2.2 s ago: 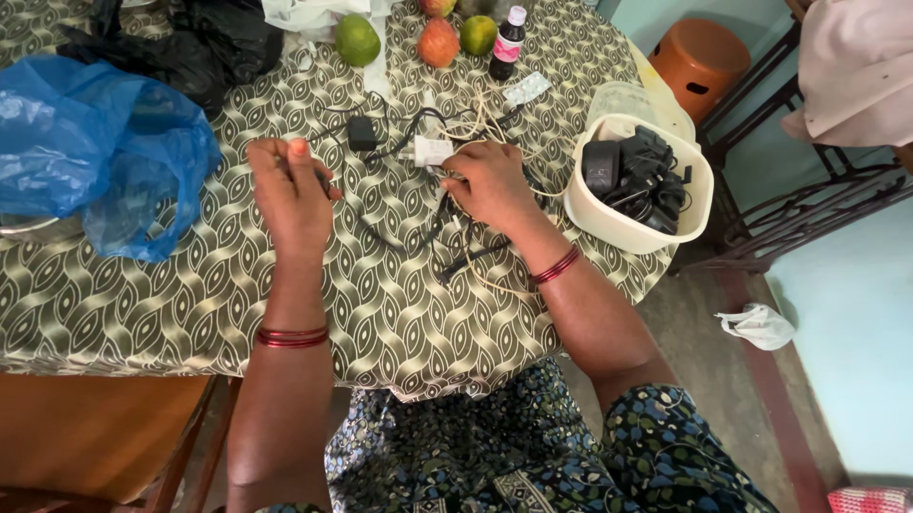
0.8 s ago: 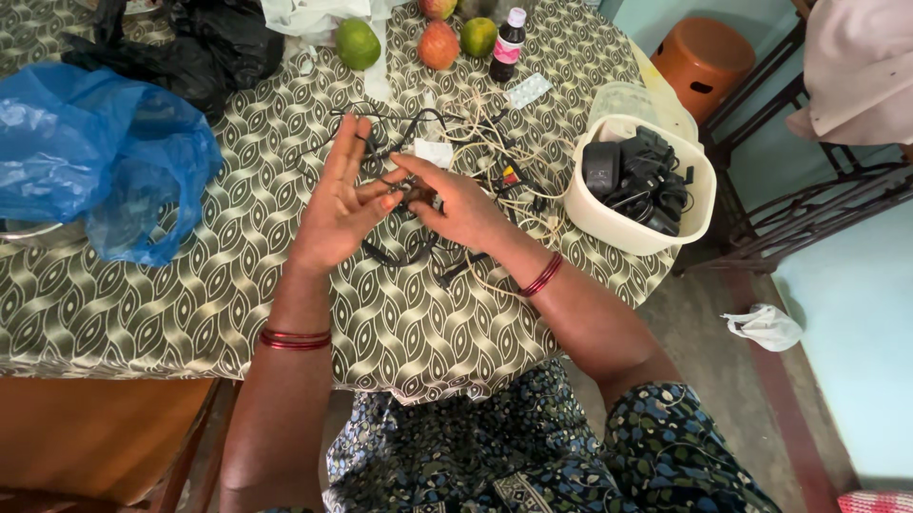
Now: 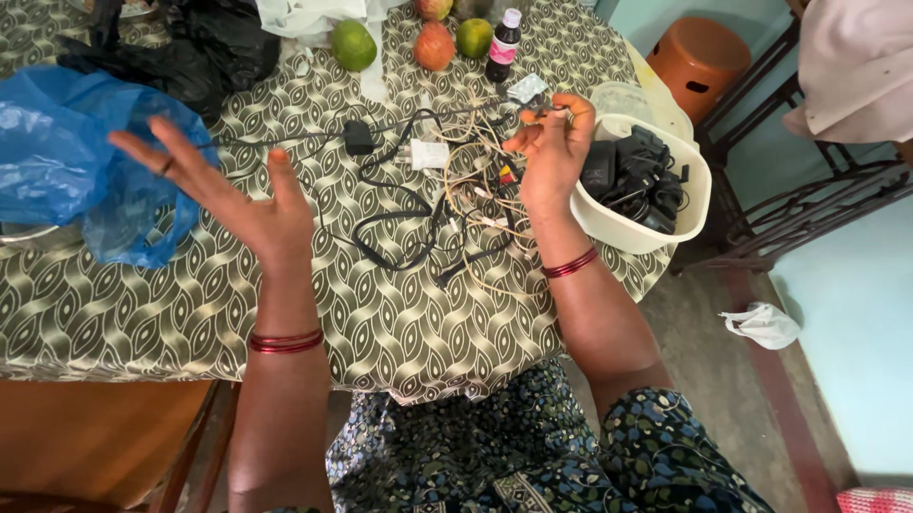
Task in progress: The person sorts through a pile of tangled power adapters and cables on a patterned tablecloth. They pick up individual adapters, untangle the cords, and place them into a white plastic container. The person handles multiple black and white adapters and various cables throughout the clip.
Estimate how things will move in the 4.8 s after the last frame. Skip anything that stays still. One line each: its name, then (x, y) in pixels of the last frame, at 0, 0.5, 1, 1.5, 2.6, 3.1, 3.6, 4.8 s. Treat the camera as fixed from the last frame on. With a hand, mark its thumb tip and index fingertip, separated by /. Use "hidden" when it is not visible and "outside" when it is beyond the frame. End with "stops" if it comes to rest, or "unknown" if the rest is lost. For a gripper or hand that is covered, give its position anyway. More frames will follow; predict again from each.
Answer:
thin black cable: (374, 128) (416, 149) (410, 149) (373, 143) (397, 151) (405, 162) (397, 156) (403, 151)
left hand: (277, 142)/(166, 124) (364, 171)/(358, 157) (352, 163)/(351, 156) (265, 146)/(262, 141) (356, 161)/(349, 160) (307, 153)/(301, 143) (324, 162)/(321, 147) (370, 180)/(342, 166)
right hand: (558, 110)/(555, 99) (488, 134)/(489, 116) (485, 145)/(478, 136) (476, 147)/(471, 127) (452, 161)/(442, 143) (491, 130)/(491, 113) (524, 115)/(536, 88) (488, 128)/(486, 120)

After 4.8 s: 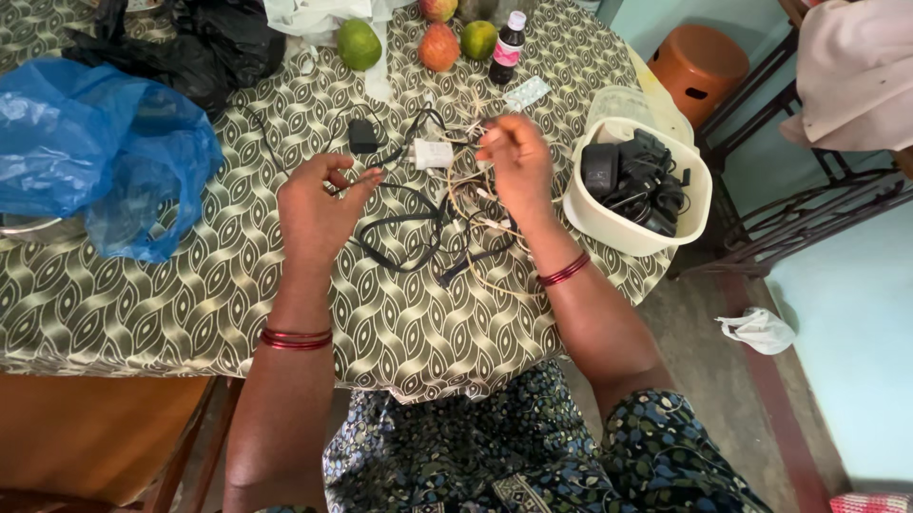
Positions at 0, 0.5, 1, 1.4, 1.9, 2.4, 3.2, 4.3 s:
thin black cable: (407, 151) (388, 163) (375, 177) (426, 187) (404, 181) (433, 210) (398, 202) (432, 195)
left hand: (374, 179)/(346, 165) (151, 197)/(193, 157) (291, 137)/(216, 111) (420, 199)/(418, 162) (397, 168)/(394, 150) (426, 222)/(429, 213) (394, 177)/(386, 166) (421, 197)/(426, 186)
right hand: (491, 129)/(490, 121) (579, 115)/(586, 102) (540, 116)/(537, 106) (437, 187)/(435, 178) (417, 210)/(412, 199) (438, 195)/(437, 185) (408, 235)/(406, 222) (437, 197)/(441, 193)

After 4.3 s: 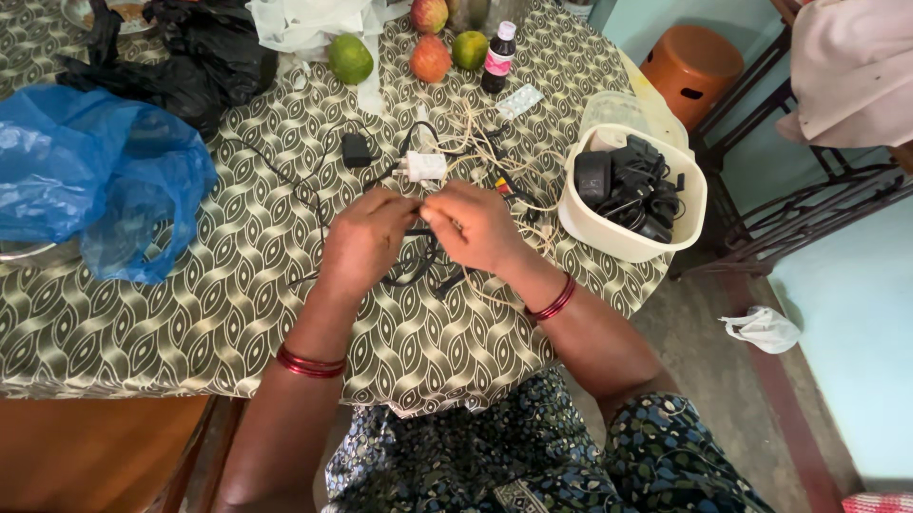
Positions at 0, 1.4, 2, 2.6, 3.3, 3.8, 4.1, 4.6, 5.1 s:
thin black cable: (419, 209) (419, 217) (414, 216) (396, 205) (408, 214) (407, 214) (430, 227) (379, 197) (401, 209)
left hand: (409, 212)/(414, 201) (412, 226)/(410, 214) (400, 221)/(398, 207) (399, 206)/(389, 191) (404, 213)/(399, 203) (403, 216)/(396, 208) (421, 234)/(418, 221) (377, 200)/(366, 189) (397, 208)/(393, 196)
right hand: (425, 212)/(429, 208) (437, 201)/(432, 194) (437, 195)/(430, 201) (404, 250)/(419, 247) (414, 219)/(402, 208) (423, 224)/(421, 215) (432, 202)/(426, 200) (412, 236)/(409, 227) (416, 224)/(406, 222)

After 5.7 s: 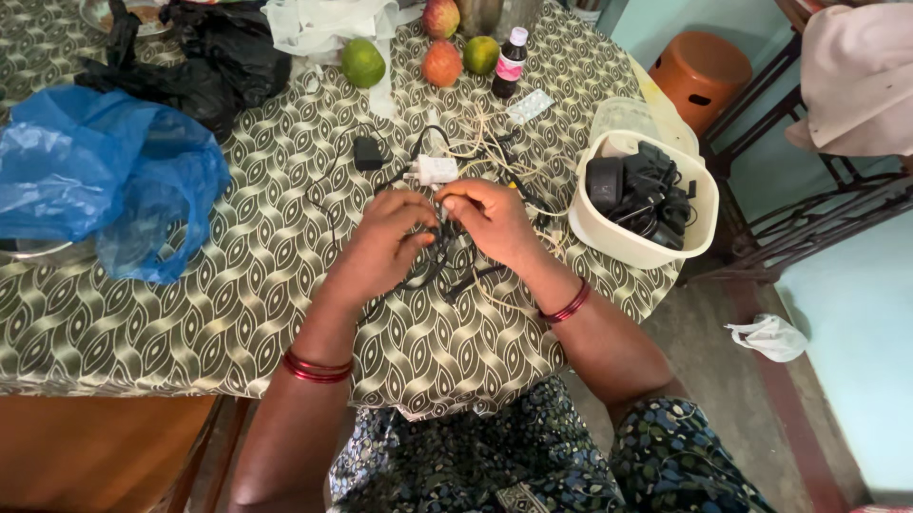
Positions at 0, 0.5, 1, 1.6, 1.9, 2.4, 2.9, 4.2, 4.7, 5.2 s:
thin black cable: (438, 221) (408, 156) (452, 224) (443, 172) (453, 193) (446, 192) (445, 172) (445, 174) (467, 169) (732, 170)
left hand: (428, 241)/(430, 222) (405, 161)/(401, 151) (444, 216)/(445, 207) (435, 175)/(429, 163) (447, 197)/(449, 183) (440, 199)/(436, 189) (436, 173)/(440, 168) (442, 185)/(436, 169) (453, 178)/(439, 163) (450, 183)/(443, 161)
right hand: (450, 201)/(443, 197) (429, 233)/(409, 232) (514, 175)/(493, 158) (465, 197)/(461, 185) (468, 188)/(459, 180) (460, 198)/(459, 189) (449, 205)/(439, 181) (450, 181)/(446, 157) (469, 178)/(467, 147) (712, 169)/(748, 159)

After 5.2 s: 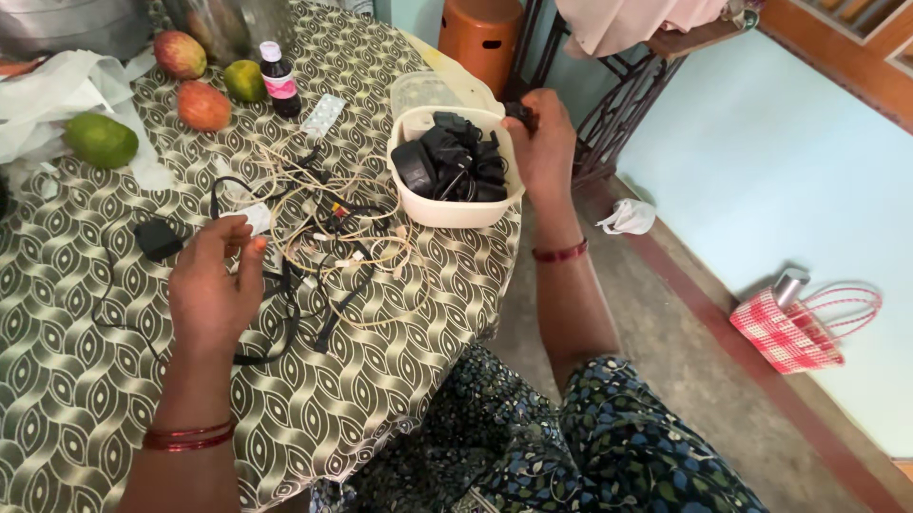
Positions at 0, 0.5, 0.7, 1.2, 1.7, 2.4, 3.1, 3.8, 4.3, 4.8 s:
thin black cable: (519, 114) (489, 138) stops
black power adapter with cord: (157, 238) (157, 238) (157, 238) (157, 238) (157, 238) (157, 238) (145, 243) (221, 249) (293, 249) (294, 260)
tangle of beige and black cables with white adapter: (311, 245) (311, 245) (311, 245) (311, 245) (293, 257) (279, 264) (267, 273) (223, 316) stops
left hand: (261, 240)/(240, 221) (263, 242)/(245, 228) (260, 241)/(242, 227) (264, 242)/(249, 236) (287, 283)/(274, 250) (167, 263)/(164, 257) (203, 280)/(166, 257) (246, 257)/(251, 232) (302, 287)/(304, 254) (295, 272)/(289, 236)
right hand: (503, 120)/(526, 100) (504, 111)/(511, 120) (526, 101)/(525, 112) (350, 195)/(352, 190) (314, 226)/(309, 217) (317, 225)/(312, 211) (313, 227)/(309, 214) (298, 217)/(280, 197) (308, 225)/(281, 221) (312, 225)/(287, 231)

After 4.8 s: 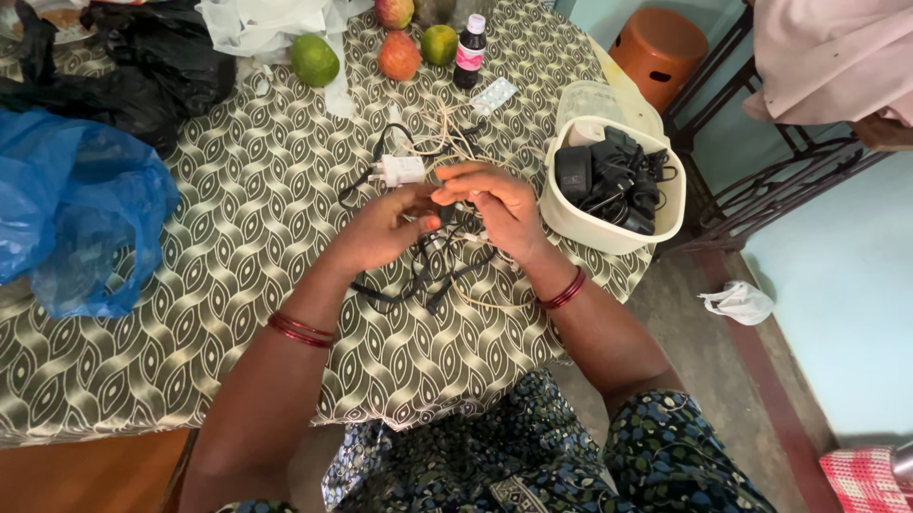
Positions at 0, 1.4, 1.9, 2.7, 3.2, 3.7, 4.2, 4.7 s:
black power adapter with cord: (442, 212) (243, 121) (260, 121) (354, 179) (315, 162) (360, 184) (369, 193) (339, 175)
left hand: (435, 223)/(440, 191) (227, 130)/(246, 117) (270, 131)/(245, 93) (392, 209)/(377, 162) (349, 151)/(339, 145) (396, 189)/(391, 170) (403, 199)/(404, 190) (373, 168)/(371, 164)
right hand: (473, 187)/(453, 184) (460, 189)/(448, 176) (579, 111)/(584, 68) (430, 178)/(444, 168) (458, 208)/(460, 195) (453, 214)/(447, 200) (446, 191)/(454, 185) (525, 168)/(530, 161)

